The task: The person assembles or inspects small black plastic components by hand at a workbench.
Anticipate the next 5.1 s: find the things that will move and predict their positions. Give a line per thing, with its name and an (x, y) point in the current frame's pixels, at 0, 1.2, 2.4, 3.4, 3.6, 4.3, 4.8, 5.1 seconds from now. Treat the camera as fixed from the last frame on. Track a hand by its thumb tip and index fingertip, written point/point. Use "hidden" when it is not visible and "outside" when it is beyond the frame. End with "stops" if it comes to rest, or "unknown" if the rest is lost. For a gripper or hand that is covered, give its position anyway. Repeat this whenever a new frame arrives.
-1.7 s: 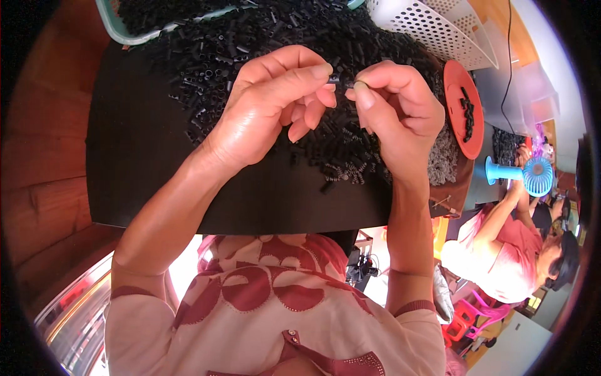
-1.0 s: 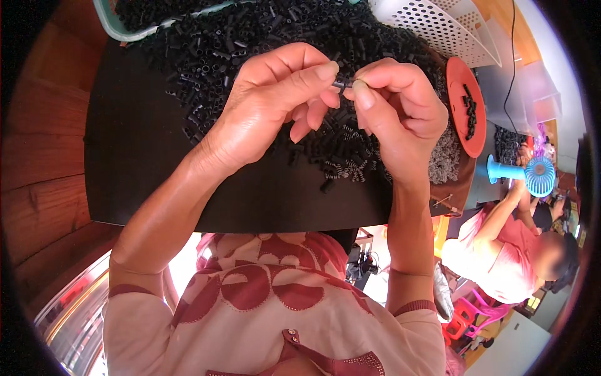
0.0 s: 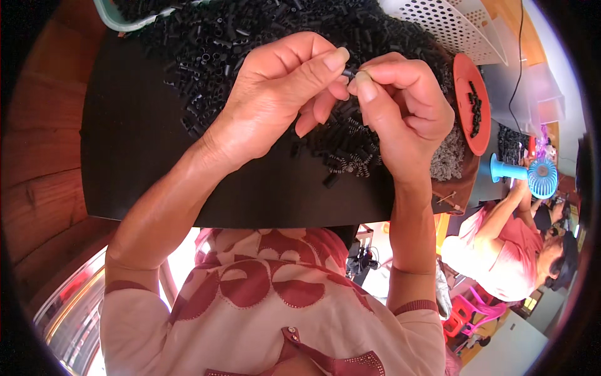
right hand: (356, 85)/(366, 74) (351, 81)/(361, 76) (348, 81)/(355, 76) (349, 80)/(357, 77) (352, 79)/(357, 75) (352, 77)/(359, 74) (340, 89)/(355, 75) (343, 89)/(356, 77)

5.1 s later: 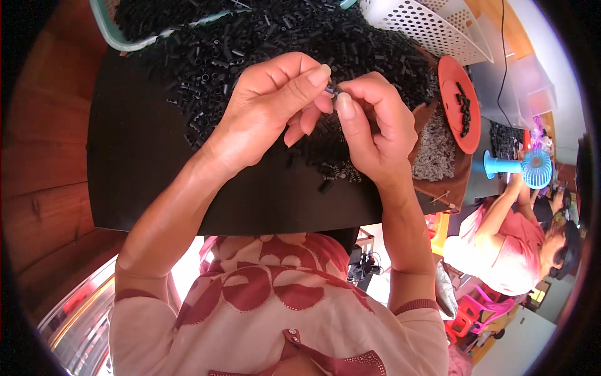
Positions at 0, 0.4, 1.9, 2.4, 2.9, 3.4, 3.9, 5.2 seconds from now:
small black plastic tube assembly: (332, 90) (330, 85) (338, 113) (341, 132) (347, 147) (456, 109) hidden hidden
left hand: (319, 67)/(326, 93) (317, 60)/(326, 88) (340, 82)/(334, 116) (346, 102)/(334, 135) (354, 122)/(338, 156) (325, 76)/(315, 120) (293, 51)/(301, 90) (307, 56)/(309, 93)
right hand: (330, 101)/(340, 90) (335, 95)/(339, 86) (326, 131)/(335, 93) (318, 149)/(334, 122) (318, 156)/(337, 142) (447, 114)/(451, 114) (401, 132)/(402, 125) (356, 74)/(356, 69)

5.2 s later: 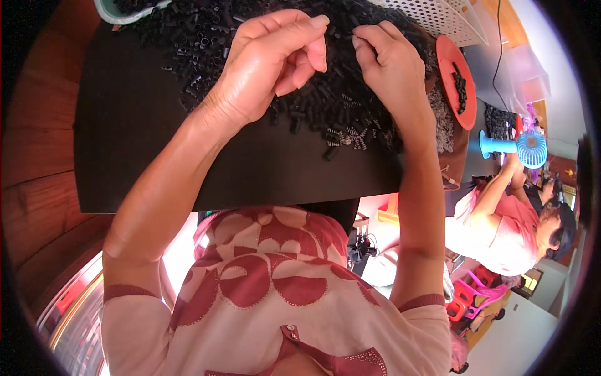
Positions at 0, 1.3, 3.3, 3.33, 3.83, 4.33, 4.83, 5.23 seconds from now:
left hand: (315, 16)/(316, 52) (348, 52)/(333, 80) (349, 52)/(333, 77) (349, 53)/(333, 79) (355, 57)/(336, 81) (357, 71)/(334, 87) (332, 21)/(328, 54) (312, 12)/(316, 46)
right hand: (358, 44)/(357, 39) (372, 35)/(375, 32) (364, 39)/(366, 36) (364, 39)/(367, 36) (363, 39)/(366, 35) (363, 40)/(365, 34) (375, 31)/(377, 28) (373, 49)/(374, 42)

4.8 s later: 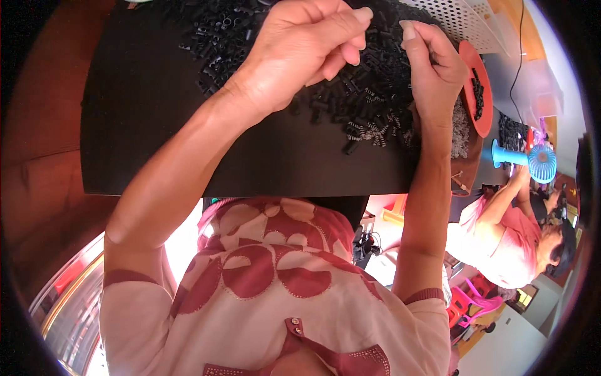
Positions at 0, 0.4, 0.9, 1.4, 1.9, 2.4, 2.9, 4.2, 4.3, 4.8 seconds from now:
left hand: (361, 14)/(356, 47) (343, 3)/(345, 37) (340, 2)/(340, 36) (345, 4)/(343, 40) (348, 5)/(345, 39) (375, 19)/(360, 56) (373, 23)/(368, 56) (381, 33)/(376, 65) (379, 33)/(374, 65) (381, 38)/(367, 72)
right hand: (402, 29)/(404, 26) (400, 47)/(401, 40) (376, 55)/(373, 45) (398, 63)/(399, 54) (372, 71)/(369, 57) (375, 73)/(371, 62) (388, 36)/(389, 29) (386, 37)/(391, 33) (385, 38)/(391, 34) (389, 40)/(396, 39)

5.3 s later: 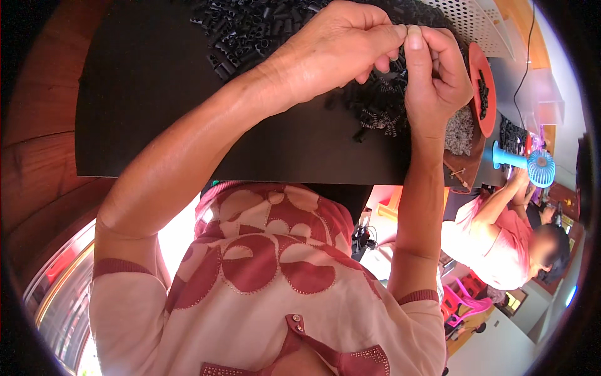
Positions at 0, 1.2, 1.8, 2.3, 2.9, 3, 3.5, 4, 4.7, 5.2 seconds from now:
left hand: (399, 29)/(386, 59) (393, 20)/(388, 50) (396, 28)/(386, 59) (396, 20)/(385, 49) (397, 13)/(389, 41) (399, 14)/(390, 45) (394, 11)/(386, 48) (391, 10)/(381, 47) (391, 6)/(381, 42) (384, 3)/(383, 35)
right hand: (407, 32)/(411, 32) (407, 35)/(408, 27) (408, 36)/(408, 26) (408, 37)/(407, 28) (405, 38)/(404, 30) (407, 38)/(406, 29) (401, 41)/(401, 31) (401, 39)/(399, 29) (396, 38)/(386, 34) (425, 57)/(421, 57)

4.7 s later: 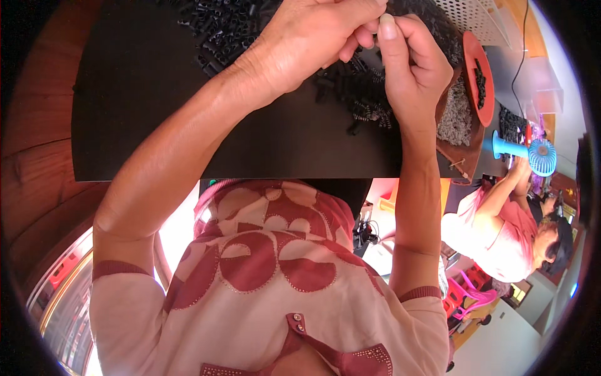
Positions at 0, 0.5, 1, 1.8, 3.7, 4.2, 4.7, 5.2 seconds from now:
small black plastic tube piece: (384, 17) (384, 12) (372, 8) (366, 1) (375, 13) (379, 13) stops
left hand: outside/(370, 31) outside/(371, 24) outside/(365, 23) outside/(354, 11) (367, 0)/(364, 28) outside/(363, 22) outside/(369, 25) outside/(368, 25)
right hand: (386, 27)/(375, 24) (415, 43)/(411, 43) (415, 11)/(411, 10) (397, 40)/(386, 26) (409, 54)/(401, 41) (423, 59)/(415, 51) (405, 60)/(398, 48) (407, 58)/(408, 52)

